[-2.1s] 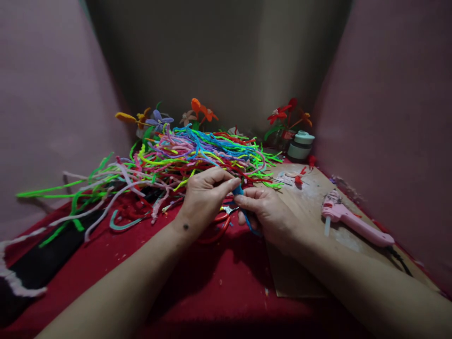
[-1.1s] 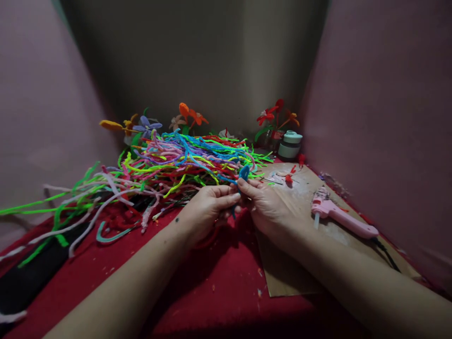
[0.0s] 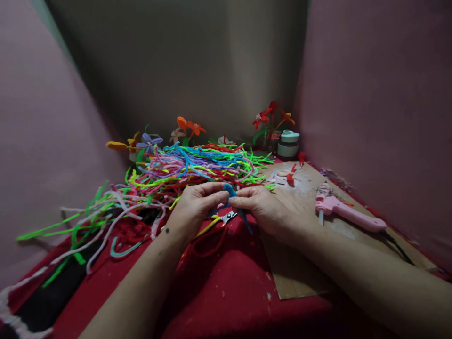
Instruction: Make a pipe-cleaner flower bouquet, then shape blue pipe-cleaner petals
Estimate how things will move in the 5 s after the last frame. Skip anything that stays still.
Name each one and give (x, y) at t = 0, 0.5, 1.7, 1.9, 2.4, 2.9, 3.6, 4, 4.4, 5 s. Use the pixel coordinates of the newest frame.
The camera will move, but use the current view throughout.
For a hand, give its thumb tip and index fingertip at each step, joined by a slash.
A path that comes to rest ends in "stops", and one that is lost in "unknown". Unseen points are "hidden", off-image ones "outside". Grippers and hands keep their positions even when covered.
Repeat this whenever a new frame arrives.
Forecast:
blue pipe-cleaner petal: (232, 194) (229, 207) (237, 194) (237, 192) (234, 193) (230, 201) (232, 191) (233, 196) stops
left hand: (231, 195)/(231, 189) (231, 196)/(228, 202) (238, 200)/(230, 197) (235, 199)/(230, 201) (231, 197)/(227, 198) (230, 197)/(228, 196) (228, 192)/(224, 193) (232, 197)/(229, 195) (232, 200)/(230, 201) (234, 200)/(230, 200)
right hand: (227, 204)/(236, 210) (229, 206)/(229, 213) (233, 192)/(239, 206) (234, 192)/(240, 206) (237, 186)/(235, 199) (235, 208)/(236, 215) (235, 191)/(235, 193) (235, 194)/(234, 197) (237, 198)/(239, 203) (238, 197)/(242, 203)

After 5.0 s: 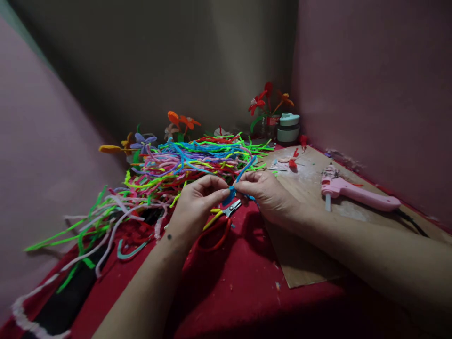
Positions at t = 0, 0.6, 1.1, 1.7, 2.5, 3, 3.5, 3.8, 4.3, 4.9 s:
blue pipe-cleaner petal: (232, 191) (236, 184) (235, 186) (235, 189) (241, 191) (245, 198) (248, 205) (249, 204) (248, 204) (243, 198)
red and yellow scissors: (225, 214) (225, 214) (225, 214) (225, 213) (216, 200) (214, 204) (214, 210) (215, 213) (214, 211) (212, 208)
left hand: (232, 192)/(229, 192) (232, 194)/(237, 195) (231, 198)/(234, 199) (216, 223)/(213, 225) (206, 209)/(218, 193) (203, 213)/(221, 198) (204, 214)/(221, 200) (212, 217)/(226, 206) unknown
right hand: (237, 189)/(241, 194) (238, 192)/(237, 197) (237, 196)/(237, 200) (240, 187)/(245, 193) (242, 184)/(247, 184) (243, 190)/(251, 189) (243, 196)/(250, 193) (244, 196)/(251, 193) (243, 197)/(252, 196) (242, 191)/(249, 192)

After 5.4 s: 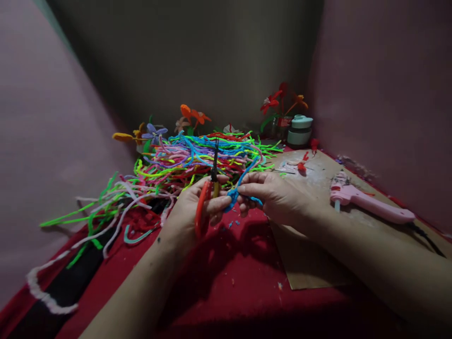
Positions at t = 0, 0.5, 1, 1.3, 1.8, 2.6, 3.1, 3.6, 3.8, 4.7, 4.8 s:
blue pipe-cleaner petal: (235, 193) (234, 200) (232, 199) (239, 186) (248, 172) (243, 178) (244, 178) (244, 181) (245, 184) (249, 194) (249, 195)
red and yellow scissors: (213, 180) (213, 184) (209, 184) (216, 185) (224, 192) (220, 190) (221, 194) (221, 195) (221, 197) (221, 205) (222, 206)
left hand: (230, 198)/(224, 180) (234, 207)/(226, 181) (231, 202)/(223, 180) (217, 203)/(220, 184) (215, 204)/(224, 189) (210, 203)/(219, 184) (213, 204)/(223, 188) (213, 204)/(222, 188) (213, 205)/(224, 189) (216, 212)/(233, 202) (217, 213)/(233, 207)
right hand: (239, 191)/(239, 192) (237, 204)/(234, 205) (236, 204)/(233, 204) (245, 186)/(246, 192) (252, 178)/(252, 188) (248, 176)/(252, 184) (248, 178)/(250, 182) (249, 179)/(251, 182) (250, 181)/(253, 184) (253, 191)/(258, 192) (254, 192)/(260, 192)

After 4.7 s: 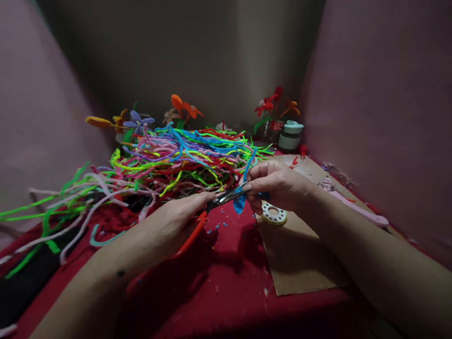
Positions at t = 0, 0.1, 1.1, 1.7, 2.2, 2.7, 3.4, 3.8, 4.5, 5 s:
blue pipe-cleaner petal: (242, 195) (242, 196) (237, 192) (225, 202) (224, 204) (222, 203) (233, 186) (235, 187) stops
red and yellow scissors: (210, 205) (210, 206) (197, 183) (205, 185) (205, 189) (196, 181) (204, 198) (206, 197) (208, 198) (209, 199)
left hand: (204, 212)/(223, 203) (205, 214)/(222, 208) (212, 204)/(213, 188) (229, 208)/(219, 185) (229, 208)/(219, 184) (220, 199)/(213, 180) (200, 210)/(213, 198) (196, 207)/(211, 193) (198, 206)/(213, 193) (200, 206)/(216, 194)
right hand: (246, 192)/(252, 193) (247, 193)/(253, 194) (241, 190)/(249, 191) (226, 206)/(227, 209) (225, 207)/(225, 206) (226, 203)/(225, 199) (238, 182)/(238, 185) (238, 184)/(246, 189) (239, 186)/(247, 187) (240, 188)/(246, 187)

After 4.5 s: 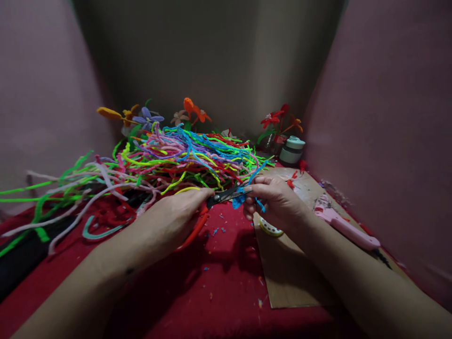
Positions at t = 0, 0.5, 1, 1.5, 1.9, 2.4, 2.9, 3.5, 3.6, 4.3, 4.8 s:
blue pipe-cleaner petal: (242, 195) (241, 195) (241, 198) (243, 191) (238, 188) (234, 183) (237, 197) (235, 202) (236, 203) (234, 205) (243, 186)
red and yellow scissors: (213, 201) (213, 202) (213, 205) (206, 200) (213, 216) stops
left hand: (201, 208)/(217, 196) (203, 208)/(220, 198) (199, 212)/(219, 198) (197, 208)/(200, 208) (237, 203)/(239, 201) (222, 172)/(210, 192) (245, 185)/(237, 195) (244, 185)/(240, 189) (245, 186)/(240, 191) (245, 188)/(233, 199) (237, 197)/(229, 207)
right hand: (245, 193)/(252, 195) (245, 194)/(251, 195) (246, 196)/(253, 198) (247, 187)/(253, 190) (245, 186)/(244, 185) (247, 195)/(241, 187) (239, 199)/(243, 204) (234, 201)/(233, 208) (233, 204)/(232, 209) (231, 211)/(239, 217) (239, 192)/(248, 202)

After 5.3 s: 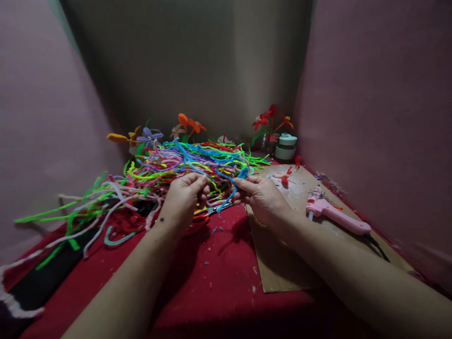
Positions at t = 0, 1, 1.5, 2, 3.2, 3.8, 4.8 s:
blue pipe-cleaner petal: (237, 181) (226, 194) (233, 216) (230, 193) (237, 185) (234, 188) (231, 192)
left hand: (214, 178)/(210, 185) (225, 191)/(224, 190) (226, 193)/(227, 195) (221, 182)/(220, 191) (213, 175)/(213, 185) (238, 198)/(231, 194) (229, 191)/(229, 193)
right hand: (233, 180)/(237, 185) (222, 202)/(231, 210) (223, 206)/(234, 212) (227, 200)/(239, 207) (233, 187)/(241, 190) (233, 187)/(236, 191) (233, 191)/(233, 194)

